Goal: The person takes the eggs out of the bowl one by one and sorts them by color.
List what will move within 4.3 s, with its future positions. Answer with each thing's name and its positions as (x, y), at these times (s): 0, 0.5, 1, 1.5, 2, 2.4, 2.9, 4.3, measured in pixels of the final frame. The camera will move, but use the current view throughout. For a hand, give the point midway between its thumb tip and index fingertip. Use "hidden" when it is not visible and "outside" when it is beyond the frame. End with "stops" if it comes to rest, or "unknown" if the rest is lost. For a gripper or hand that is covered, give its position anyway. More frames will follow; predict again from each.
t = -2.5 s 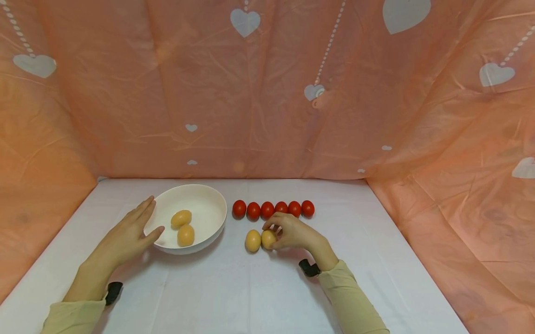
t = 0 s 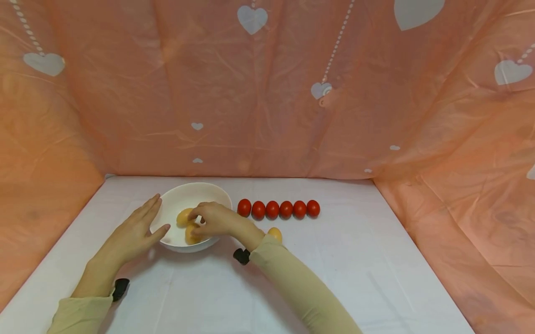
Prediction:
yellow egg: (192, 234) (193, 233) (194, 233) (191, 224) (201, 210) (221, 199) (251, 201) (291, 231)
right hand: (187, 227) (186, 233) (186, 232) (185, 224) (194, 209) (216, 199) (247, 200) (286, 229)

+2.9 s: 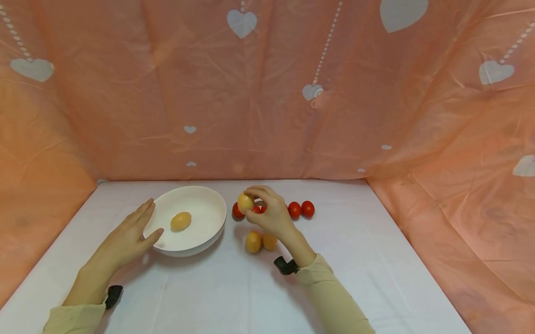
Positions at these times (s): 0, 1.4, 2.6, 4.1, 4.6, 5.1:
yellow egg: (245, 203) (285, 232) (284, 239) hidden (284, 239) (284, 239)
right hand: (241, 202) (280, 230) (277, 236) (231, 207) (201, 212) (181, 216)

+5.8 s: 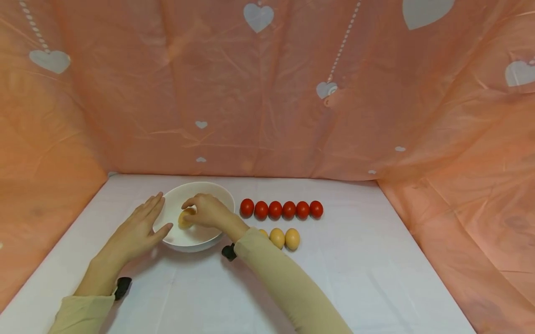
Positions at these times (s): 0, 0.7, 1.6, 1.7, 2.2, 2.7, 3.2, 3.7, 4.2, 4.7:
yellow egg: (186, 218) (188, 222) (189, 214) (191, 214) (205, 211) (234, 209) (264, 209) (293, 210) (312, 220) (309, 236)
right hand: (181, 214) (181, 223) (182, 215) (184, 214) (199, 213) (229, 210) (259, 211) (288, 210) (307, 222) (305, 236)

